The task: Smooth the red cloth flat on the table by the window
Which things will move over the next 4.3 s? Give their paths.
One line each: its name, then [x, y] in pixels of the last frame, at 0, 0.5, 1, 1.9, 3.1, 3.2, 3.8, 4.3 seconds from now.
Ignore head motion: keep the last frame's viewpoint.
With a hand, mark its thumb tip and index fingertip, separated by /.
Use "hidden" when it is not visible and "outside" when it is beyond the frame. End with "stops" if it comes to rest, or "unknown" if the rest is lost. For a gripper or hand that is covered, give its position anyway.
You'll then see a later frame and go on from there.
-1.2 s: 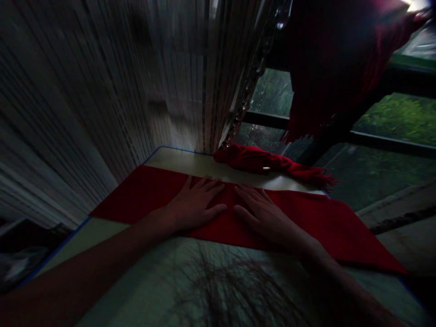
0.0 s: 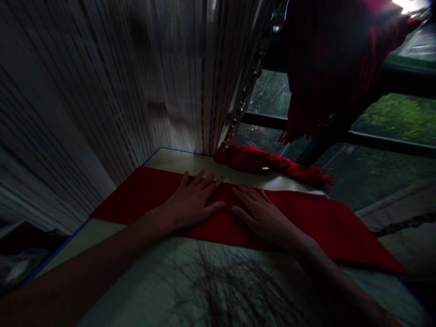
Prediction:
left hand: [225, 205]/[223, 181] [221, 201]/[218, 180] [219, 197]/[213, 176] [226, 208]/[223, 184] [228, 214]/[223, 189] [228, 214]/[224, 189] [231, 211]/[228, 185] [231, 213]/[225, 187]
right hand: [231, 208]/[230, 189] [234, 205]/[234, 187] [240, 201]/[241, 184] [237, 206]/[239, 185] [235, 208]/[238, 188] unknown

